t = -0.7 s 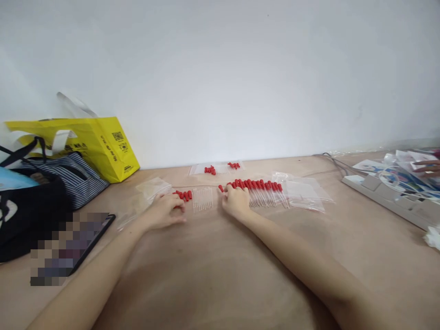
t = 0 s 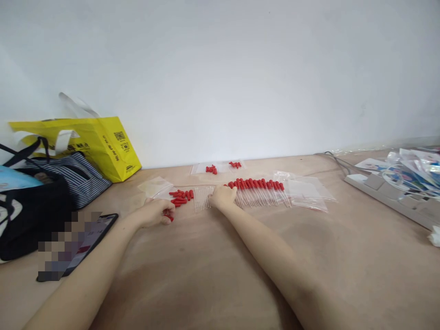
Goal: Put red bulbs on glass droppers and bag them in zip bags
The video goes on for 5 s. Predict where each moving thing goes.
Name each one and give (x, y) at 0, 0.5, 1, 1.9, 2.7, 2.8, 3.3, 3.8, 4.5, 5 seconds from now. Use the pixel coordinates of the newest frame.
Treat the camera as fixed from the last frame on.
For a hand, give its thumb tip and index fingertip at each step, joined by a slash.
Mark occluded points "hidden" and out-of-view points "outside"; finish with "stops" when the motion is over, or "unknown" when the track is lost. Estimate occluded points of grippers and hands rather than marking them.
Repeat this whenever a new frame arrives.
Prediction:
red rubber bulb: (170, 217) (199, 206) (215, 212) (221, 220) (222, 222) (223, 224) (222, 224) (221, 226) (220, 227) (219, 223)
clear glass dropper tube: hidden (214, 186) (237, 207) (231, 219) (231, 221) stops
left hand: (174, 222)/(170, 220) (202, 208)/(206, 204) (221, 216)/(218, 211) (224, 221)/(223, 223) (225, 222)/(225, 226) (227, 224)/(225, 226) (225, 226)/(225, 226) (227, 228)/(225, 229) (228, 227)/(225, 231) (226, 224)/(225, 225)
right hand: (211, 195)/(217, 195) (216, 191)/(219, 193) (247, 212)/(238, 209) (239, 221)/(232, 220) (240, 221)/(236, 226) (240, 221)/(236, 226) (239, 221)/(236, 223) (237, 225)/(233, 229) (237, 225)/(232, 229) (234, 225)/(234, 224)

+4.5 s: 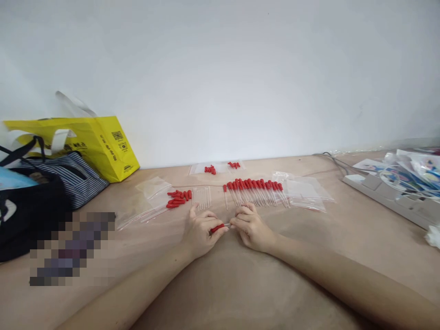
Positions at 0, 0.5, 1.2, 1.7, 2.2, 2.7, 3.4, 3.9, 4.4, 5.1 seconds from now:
red rubber bulb: (218, 227) (218, 224) (225, 188) hidden hidden hidden hidden hidden hidden hidden
clear glass dropper tube: (230, 225) (229, 224) (227, 199) hidden hidden hidden hidden hidden hidden hidden
red rubber bulb: hidden hidden hidden hidden hidden hidden hidden (202, 210) (209, 212) (215, 216)
clear glass dropper tube: hidden hidden hidden hidden (213, 186) (245, 202) (245, 204) (247, 203) (238, 206) (227, 216)
pile of red rubber bulbs: (179, 198) (179, 198) (179, 198) (179, 198) (182, 196) (195, 197) (192, 205) stops
left hand: (227, 228)/(223, 231) (224, 224)/(223, 226) (175, 206)/(173, 205) (174, 206)/(171, 207) (180, 186)/(179, 190) (194, 190)/(194, 194) (183, 197)/(184, 197) (201, 212)/(206, 211) (213, 215)/(213, 216) (216, 218)/(220, 215)
right hand: (236, 225)/(230, 230) (233, 225)/(233, 225) (227, 196)/(229, 196) (212, 196)/(214, 197) (217, 193)/(219, 194) (248, 204)/(250, 207) (248, 205)/(247, 207) (250, 203)/(246, 205) (244, 209)/(239, 209) (236, 220)/(229, 218)

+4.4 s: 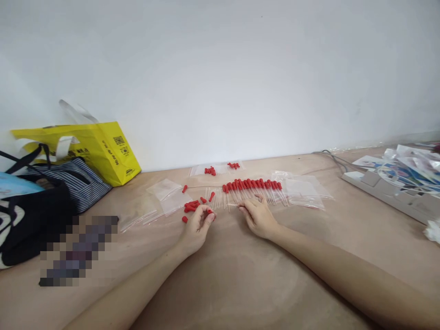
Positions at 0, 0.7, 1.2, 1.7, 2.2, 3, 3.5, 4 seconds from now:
red rubber bulb: (209, 213) (215, 216) (217, 222) (219, 223) (220, 224) (221, 222) (221, 225) (218, 221)
clear glass dropper tube: (237, 206) (227, 216) (227, 220) stops
left hand: (213, 215)/(213, 216) (216, 218)/(220, 215) (220, 222)/(222, 225) (220, 222)/(222, 225) (222, 223)/(223, 226) (219, 223)/(224, 219) (223, 224)/(224, 227) (222, 224)/(223, 220)
right hand: (243, 208)/(239, 209) (236, 220)/(229, 218) (240, 220)/(234, 220) (241, 220)/(234, 221) (236, 224)/(236, 228) (237, 219)/(235, 221) (239, 221)/(232, 225) (233, 221)/(232, 224)

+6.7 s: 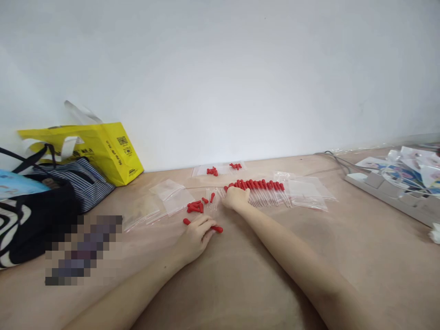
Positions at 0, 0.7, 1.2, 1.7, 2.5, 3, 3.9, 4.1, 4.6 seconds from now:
red rubber bulb: (217, 228) (219, 221) (217, 219) (216, 217) (219, 225) (222, 221) stops
clear glass dropper tube: (224, 198) (240, 207) (237, 208) (231, 217) (230, 224) (231, 220) stops
left hand: (214, 229)/(219, 230) (222, 223)/(223, 225) (219, 219)/(219, 230) (215, 219)/(221, 217) (222, 224)/(224, 227) (223, 220)/(227, 217) (224, 224)/(229, 225) (224, 224)/(230, 225) (224, 224)/(226, 221)
right hand: (224, 198)/(228, 198) (250, 209)/(249, 211) (247, 212)/(245, 215) (241, 219)/(240, 221) (241, 224)/(236, 225) (236, 220)/(238, 222) stops

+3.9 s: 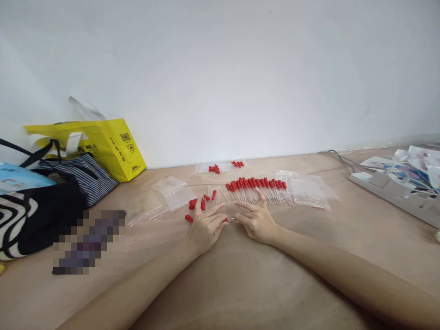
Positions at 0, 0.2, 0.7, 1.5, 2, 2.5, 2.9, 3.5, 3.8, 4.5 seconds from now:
red rubber bulb: (225, 220) (225, 221) (223, 220) (225, 188) hidden hidden hidden hidden hidden hidden
clear glass dropper tube: (232, 219) (232, 219) (234, 219) (229, 198) hidden hidden hidden hidden hidden hidden
red rubber bulb: (214, 194) (214, 194) (214, 194) (214, 194) (210, 189) (212, 189) (221, 225) (221, 219) stops
clear glass dropper tube: hidden hidden hidden hidden (219, 194) (228, 188) (243, 213) (236, 219) (235, 219) (232, 215)
left hand: (225, 221)/(230, 222) (225, 221)/(231, 222) (225, 221)/(227, 218) (201, 207)/(200, 208) (216, 191)/(212, 191) (214, 191)/(217, 189) (216, 228)/(217, 227) (222, 221)/(223, 222) (218, 219)/(220, 219) (222, 219)/(222, 219)
right hand: (239, 218)/(237, 222) (238, 218)/(235, 222) (239, 219)/(236, 219) (228, 195)/(229, 194) (220, 193)/(225, 192) (230, 192)/(233, 190) (257, 215)/(248, 214) (245, 219)/(242, 218) (241, 216)/(243, 218) (239, 216)/(236, 217)

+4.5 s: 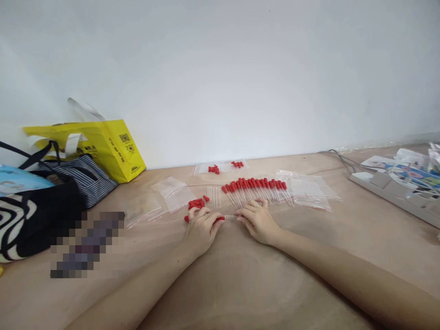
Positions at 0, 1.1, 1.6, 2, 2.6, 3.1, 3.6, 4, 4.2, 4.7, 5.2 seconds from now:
red rubber bulb: (220, 218) (223, 222) (225, 225) (224, 225) (223, 224) (225, 196) (224, 188) hidden hidden hidden hidden
clear glass dropper tube: (232, 216) (232, 222) (232, 224) (231, 224) (232, 223) (236, 203) (228, 197) hidden hidden hidden hidden
red rubber bulb: hidden hidden hidden hidden hidden hidden hidden hidden hidden (191, 215) (229, 218)
clear glass dropper tube: hidden hidden hidden hidden hidden hidden hidden hidden (208, 206) (233, 222) (242, 217)
left hand: (222, 220)/(222, 220) (225, 224)/(226, 226) (226, 224)/(226, 228) (227, 225)/(227, 228) (227, 224)/(226, 226) (215, 216)/(206, 195) (191, 204)/(191, 205) (190, 225)/(191, 221) (192, 223)/(190, 222) (197, 220)/(195, 221) (229, 220)/(231, 220)
right hand: (239, 217)/(236, 218) (238, 223)/(236, 226) (236, 224)/(234, 228) (234, 226)/(234, 230) (234, 225)/(233, 228) (236, 203)/(236, 207) (229, 196)/(230, 192) (211, 202)/(216, 202) (204, 213)/(210, 208) (242, 229)/(243, 230) (247, 216)/(249, 218)

